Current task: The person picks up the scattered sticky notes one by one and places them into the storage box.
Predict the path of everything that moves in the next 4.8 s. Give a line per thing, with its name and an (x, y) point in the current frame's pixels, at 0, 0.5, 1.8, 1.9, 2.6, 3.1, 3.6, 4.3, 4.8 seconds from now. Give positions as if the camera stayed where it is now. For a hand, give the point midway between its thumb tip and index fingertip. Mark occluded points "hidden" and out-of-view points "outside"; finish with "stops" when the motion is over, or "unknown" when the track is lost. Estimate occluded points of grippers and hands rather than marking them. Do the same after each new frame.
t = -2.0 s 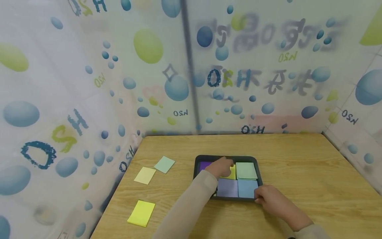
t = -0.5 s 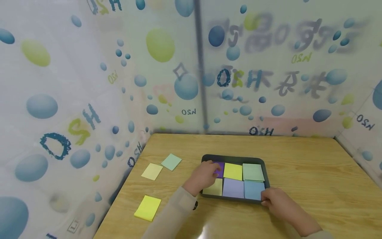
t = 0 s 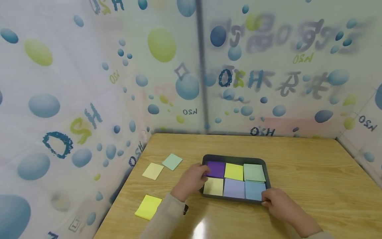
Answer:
bright yellow sticky note pad: (148, 207) (148, 207) (150, 210) (150, 210) (151, 210) (152, 205) (162, 195) (174, 190) (178, 189)
left hand: (205, 177) (189, 184) (156, 200) (156, 200) (155, 201) (157, 196) (166, 186) (176, 182) (181, 181)

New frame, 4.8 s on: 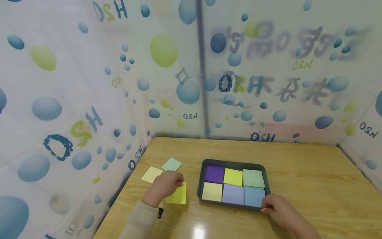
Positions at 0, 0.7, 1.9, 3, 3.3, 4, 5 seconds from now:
bright yellow sticky note pad: (176, 193) (192, 186) (229, 174) (233, 175) stops
left hand: (179, 185) (196, 177) (231, 166) (236, 168) (237, 167) (236, 169) (235, 171)

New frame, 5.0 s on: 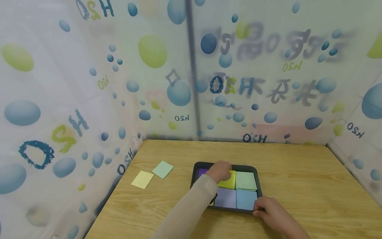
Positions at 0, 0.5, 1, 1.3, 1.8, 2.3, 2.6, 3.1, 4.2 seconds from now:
left hand: (227, 173) (228, 175) (228, 175) (226, 174) (220, 174) (211, 171) (204, 170) (193, 171) (165, 173)

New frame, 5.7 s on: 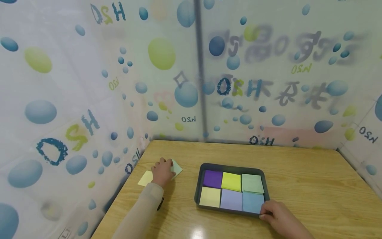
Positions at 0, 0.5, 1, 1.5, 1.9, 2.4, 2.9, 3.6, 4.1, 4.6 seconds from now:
light green sticky note pad: (175, 169) (176, 168) (178, 169) (179, 169) (183, 167) (189, 163) (197, 162) (219, 167) (229, 170) (239, 173)
left hand: (171, 170) (172, 168) (171, 163) (176, 163) (180, 161) (185, 158) (193, 157) (214, 161) (224, 164) (234, 167)

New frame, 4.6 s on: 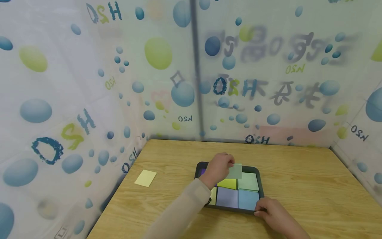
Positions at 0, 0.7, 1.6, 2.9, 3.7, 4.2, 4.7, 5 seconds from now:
light green sticky note pad: (234, 171) (244, 178) (248, 179) stops
left hand: (230, 166) (242, 170) (247, 172) (242, 179) (226, 166) (221, 166) (209, 164) (197, 166)

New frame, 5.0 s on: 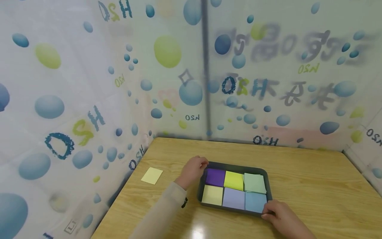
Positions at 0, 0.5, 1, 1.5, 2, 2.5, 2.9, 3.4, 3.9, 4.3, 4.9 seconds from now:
pale yellow sticky note pad: (152, 175) (152, 175) (152, 175) (153, 176) (154, 176) (154, 176) (153, 176) (158, 172) (171, 171) (184, 172) (203, 179)
left hand: (204, 166) (190, 169) (173, 171) (161, 172) (158, 174) (157, 173) (156, 171) (159, 164) (172, 163) (185, 163) (206, 169)

